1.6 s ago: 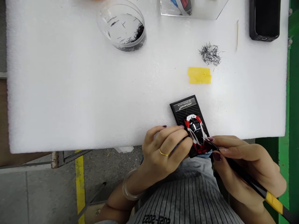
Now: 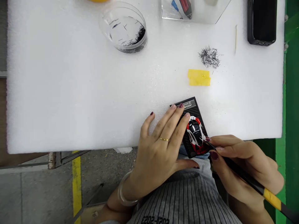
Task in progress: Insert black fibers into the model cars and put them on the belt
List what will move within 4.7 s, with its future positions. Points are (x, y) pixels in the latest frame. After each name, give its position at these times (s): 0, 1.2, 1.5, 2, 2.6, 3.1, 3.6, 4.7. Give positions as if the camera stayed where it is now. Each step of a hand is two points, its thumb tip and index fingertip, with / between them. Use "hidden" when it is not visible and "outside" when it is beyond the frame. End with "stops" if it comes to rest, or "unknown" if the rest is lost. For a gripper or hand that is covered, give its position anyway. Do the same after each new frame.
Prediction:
black tweezers with yellow tape: (250, 181) (269, 168) (235, 177) (241, 160) (232, 155) (231, 154) (247, 179) (236, 193)
left hand: (205, 156)/(188, 116) (200, 146)/(187, 118) stops
right hand: (211, 155)/(218, 156) (228, 167)/(222, 155) (204, 172)/(199, 154) (207, 143)/(215, 145) (201, 141)/(212, 144) (201, 140)/(211, 143) (220, 152)/(214, 140) (216, 164)/(212, 161)

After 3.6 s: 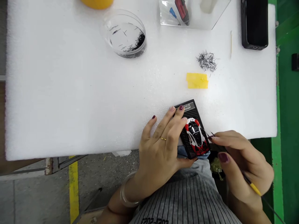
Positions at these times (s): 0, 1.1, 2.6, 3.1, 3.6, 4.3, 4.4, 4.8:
black tweezers with yellow tape: (245, 177) (235, 192) outside (266, 135) hidden outside outside (297, 11)
thin glue needle with dark bead head: hidden hidden (225, 116) (218, 125) outside outside stops
left hand: (199, 146)/(188, 120) (199, 147)/(188, 121) (201, 153)/(189, 125) (200, 151)/(189, 126) (208, 170)/(189, 125) (206, 159)/(191, 125) stops
right hand: (219, 153)/(213, 141) (215, 164)/(212, 162) (271, 86)/(271, 109) (237, 110)/(243, 125) unknown

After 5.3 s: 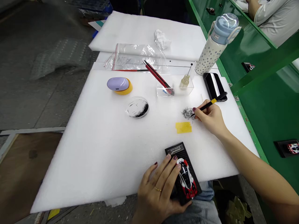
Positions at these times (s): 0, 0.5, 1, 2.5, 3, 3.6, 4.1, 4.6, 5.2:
red and white model car on black base: (185, 175) (185, 175) (185, 175) (186, 178) (186, 177) (186, 177) (187, 176) (208, 167) outside
black tweezers with yellow tape: (209, 104) (219, 122) (217, 127) (216, 171) (214, 171) (215, 171) (222, 168) (242, 184) outside
left hand: (195, 201)/(179, 166) (194, 199)/(179, 166) (195, 200)/(178, 166) (204, 221)/(178, 159) (194, 204)/(177, 158) (194, 209)/(178, 159) (206, 216)/(179, 160) (229, 185)/(201, 152) (198, 169)/(191, 152)
right hand: (191, 109)/(197, 112) (198, 121)/(205, 123) (196, 127)/(203, 129) (203, 170)/(209, 175) (202, 169)/(210, 172) (202, 170)/(211, 175) (213, 168)/(216, 168) (215, 177)/(223, 173) outside

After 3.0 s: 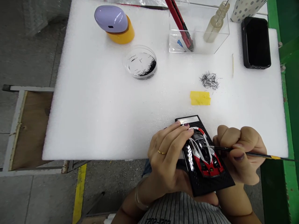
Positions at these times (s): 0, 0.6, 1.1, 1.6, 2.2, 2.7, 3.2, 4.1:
red and white model car on black base: (204, 154) (204, 154) (205, 154) (229, 147) outside hidden hidden hidden
red and white model car on black base: hidden hidden hidden hidden hidden (261, 166) (209, 158) (207, 155)
black tweezers with yellow tape: (250, 154) (250, 154) (265, 153) (276, 173) outside (278, 208) (234, 22) (277, 156)
thin glue needle with dark bead head: (227, 2) (227, 2) (227, 2) (227, 2) (227, 2) (227, 2) (227, 2) (233, 143)
left hand: (214, 187)/(193, 131) (215, 192)/(193, 133) (229, 201)/(196, 134) (251, 170)/(224, 129) (215, 147)/(211, 127) (223, 166)/(228, 171) (194, 164)/(196, 166) (192, 160)/(196, 163)
right hand: (231, 148)/(237, 153) (230, 149)/(238, 157) (251, 150)/(250, 151) (237, 159)/(249, 157) outside (263, 183)/(298, 197) outside/(234, 14) (246, 124)/(248, 143)

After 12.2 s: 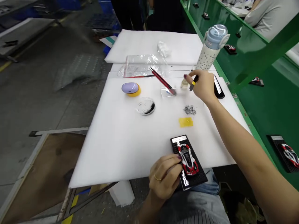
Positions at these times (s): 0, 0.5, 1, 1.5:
black tweezers with yellow tape: (194, 83) (223, 138) (221, 138) (244, 103)
thin glue needle with dark bead head: (202, 115) (202, 141) (202, 140) (222, 94)
right hand: (187, 73)/(192, 78) (203, 121)/(212, 134) (201, 126)/(207, 137) (221, 69)/(221, 82)

